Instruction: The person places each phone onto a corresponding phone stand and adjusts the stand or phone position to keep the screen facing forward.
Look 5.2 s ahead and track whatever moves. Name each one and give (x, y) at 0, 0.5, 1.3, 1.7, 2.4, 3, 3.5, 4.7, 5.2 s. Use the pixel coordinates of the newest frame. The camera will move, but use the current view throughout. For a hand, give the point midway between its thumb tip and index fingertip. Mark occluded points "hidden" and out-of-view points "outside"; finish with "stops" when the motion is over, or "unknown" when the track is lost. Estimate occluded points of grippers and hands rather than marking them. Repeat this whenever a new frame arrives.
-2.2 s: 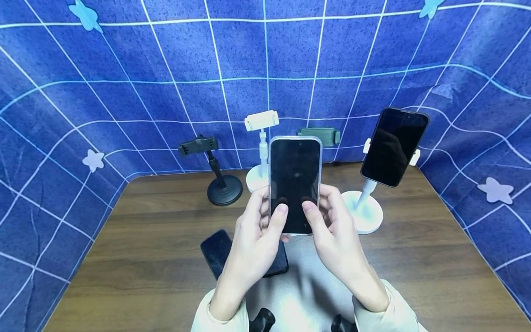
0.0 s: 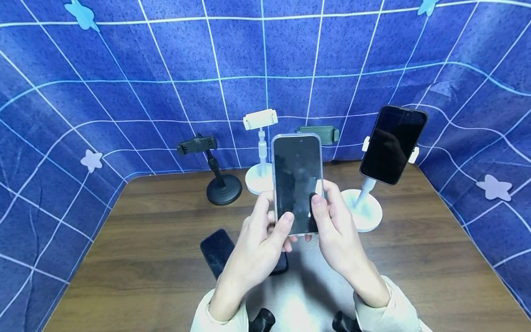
smartphone in clear case: (298, 184) (296, 184) (298, 183) (299, 185) (296, 184) (290, 188) (289, 190) (288, 195) (289, 197)
left hand: (286, 207) (284, 206) (285, 205) (286, 207) (286, 205) (276, 192) (274, 193) (277, 199) (279, 199)
right hand: (305, 191) (304, 193) (303, 193) (303, 193) (303, 193) (296, 197) (293, 199) (297, 202) (298, 202)

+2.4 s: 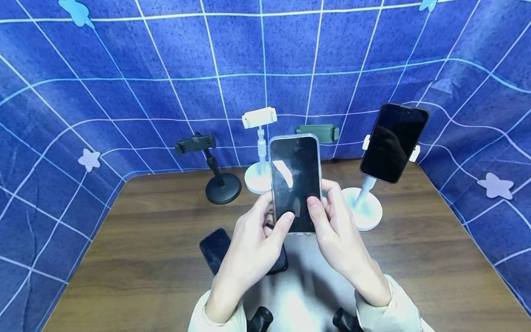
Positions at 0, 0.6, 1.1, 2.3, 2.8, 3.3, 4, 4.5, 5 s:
smartphone in clear case: (295, 184) (290, 187) (288, 190) (288, 195) (288, 197) (295, 191) (311, 181) (320, 167) (330, 147)
left hand: (285, 205) (275, 192) (274, 193) (276, 199) (278, 199) (281, 200) (296, 213) (304, 213) (298, 192)
right hand: (302, 193) (296, 197) (293, 199) (296, 202) (298, 202) (306, 197) (322, 182) (330, 169) (340, 152)

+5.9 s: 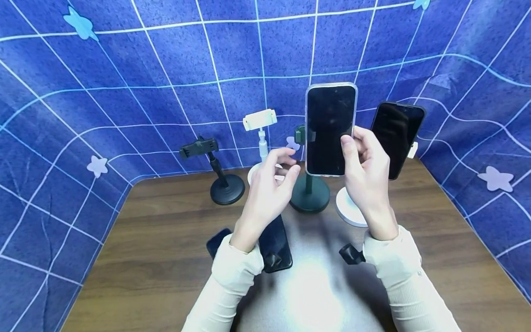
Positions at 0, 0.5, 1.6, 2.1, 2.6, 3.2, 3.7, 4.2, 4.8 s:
smartphone in clear case: (330, 130) (327, 130) (322, 130) (320, 130) (316, 130) stops
left hand: (291, 159) (287, 145) (298, 131) (303, 127) (300, 128) (296, 128) stops
right hand: (338, 136) (335, 134) (330, 134) (327, 131) (323, 129) (332, 136) stops

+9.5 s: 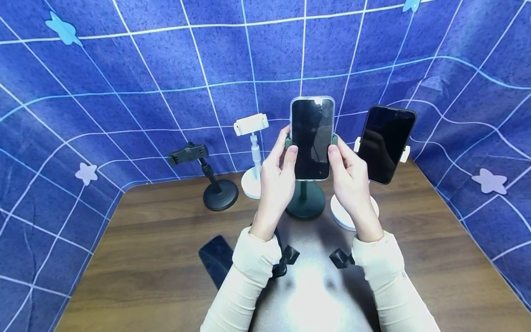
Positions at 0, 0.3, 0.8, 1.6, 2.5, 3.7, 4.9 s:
small white phone stand: (256, 154) (256, 154) (256, 154) (256, 154) (256, 154) (256, 154) (245, 156)
left hand: (287, 136) (289, 133) (293, 158) (292, 179) (254, 178) (250, 161) (248, 152)
right hand: (325, 139) (327, 138) (321, 153) (305, 186) (272, 194) (256, 185) (254, 177)

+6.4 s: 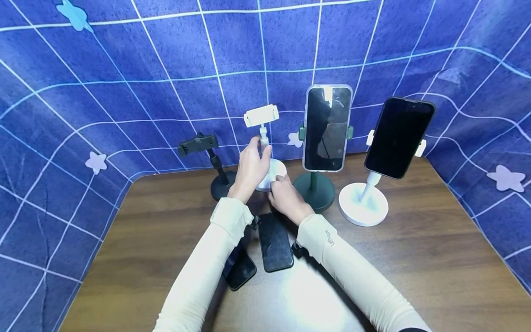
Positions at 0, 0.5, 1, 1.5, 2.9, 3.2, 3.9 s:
small white phone stand: (265, 147) (264, 150) (263, 154) (263, 159) (265, 172) stops
left hand: (260, 141) (262, 144) (261, 152) (261, 157) (263, 170) stops
right hand: (266, 191) (270, 192) (270, 197) (271, 199) (275, 214) (276, 215) (274, 218)

